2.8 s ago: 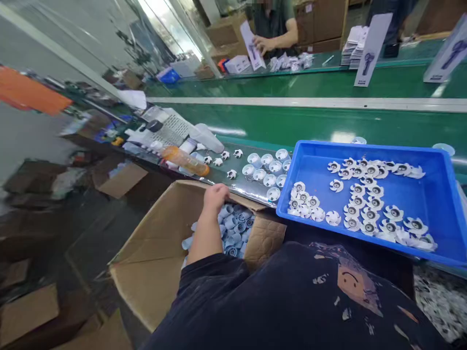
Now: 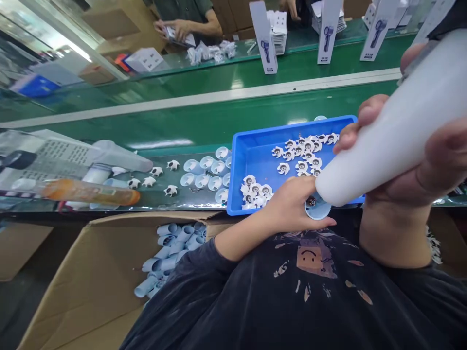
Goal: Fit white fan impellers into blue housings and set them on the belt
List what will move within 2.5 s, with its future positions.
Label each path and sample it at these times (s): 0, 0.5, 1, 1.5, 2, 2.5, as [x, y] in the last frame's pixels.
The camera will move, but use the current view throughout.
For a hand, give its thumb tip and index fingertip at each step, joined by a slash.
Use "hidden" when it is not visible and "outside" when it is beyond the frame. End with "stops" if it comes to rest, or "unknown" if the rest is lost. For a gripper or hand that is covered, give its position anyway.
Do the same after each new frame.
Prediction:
light blue fan housing: [317, 206] [324, 205] [261, 161] [204, 161] [261, 173] [275, 187]
large white applicator bottle: [398, 131] [381, 142] [408, 150] stops
white fan impeller: hidden hidden [273, 166] [284, 173] [282, 175] [273, 178]
left hand: [336, 223]/[329, 194] [328, 220]/[330, 189] [257, 153]/[253, 147] [190, 157]/[184, 143] [251, 187]/[250, 161] [268, 197]/[267, 174]

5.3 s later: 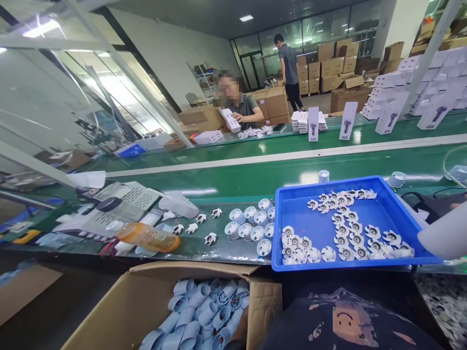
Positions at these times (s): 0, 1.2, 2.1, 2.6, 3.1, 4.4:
light blue fan housing: hidden [277, 242] [378, 263] [323, 250] [289, 233] [306, 242]
large white applicator bottle: hidden [423, 198] [421, 205] [430, 211] [440, 217] [440, 217]

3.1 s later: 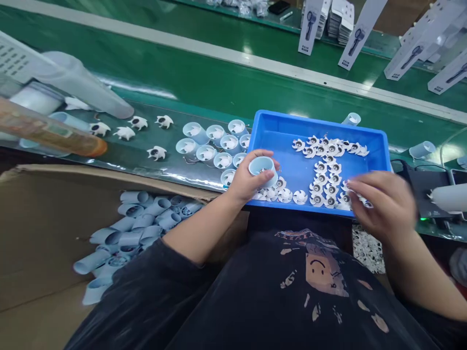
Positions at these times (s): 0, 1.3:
light blue fan housing: [263, 171] [281, 185]
left hand: [276, 174]/[270, 156] [284, 197]/[289, 168]

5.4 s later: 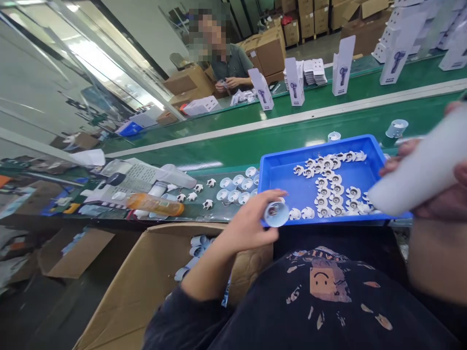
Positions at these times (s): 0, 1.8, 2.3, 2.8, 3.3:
light blue fan housing: [276, 213] [279, 189] [274, 180] [276, 188] [294, 203]
white fan impeller: hidden hidden hidden [302, 189] [295, 200]
left hand: [271, 228]/[279, 204] [290, 192]/[283, 180] [285, 183]/[272, 170] [282, 196]/[279, 176] [302, 206]/[299, 191]

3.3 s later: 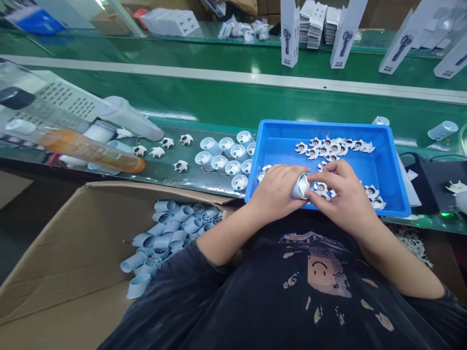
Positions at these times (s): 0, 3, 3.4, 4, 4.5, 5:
light blue fan housing: [298, 187] [366, 120] stops
light blue fan housing: hidden [163, 233] [255, 189] [338, 223] [319, 207] [273, 172]
large white applicator bottle: [462, 201] hidden outside outside outside [456, 187]
left hand: [308, 192]/[308, 174] [172, 240]/[164, 230] [275, 203]/[266, 168] [368, 242]/[369, 220] [335, 227]/[342, 192] [288, 179]/[280, 161]

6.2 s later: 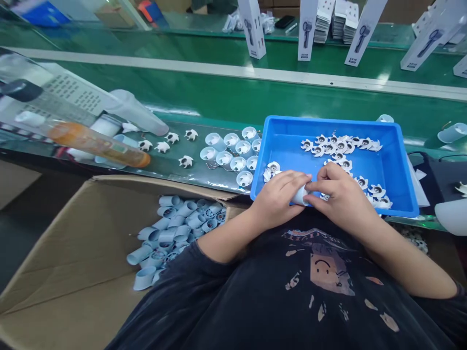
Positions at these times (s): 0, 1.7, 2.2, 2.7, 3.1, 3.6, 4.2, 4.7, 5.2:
light blue fan housing: [300, 194] [338, 117] stops
light blue fan housing: hidden hidden [186, 213] [334, 199] [365, 213] [321, 184] [265, 156] [275, 161] [300, 190]
large white applicator bottle: [452, 215] hidden hidden outside outside hidden hidden hidden [456, 202]
white fan impeller: hidden hidden hidden hidden hidden hidden hidden [311, 177] [320, 189]

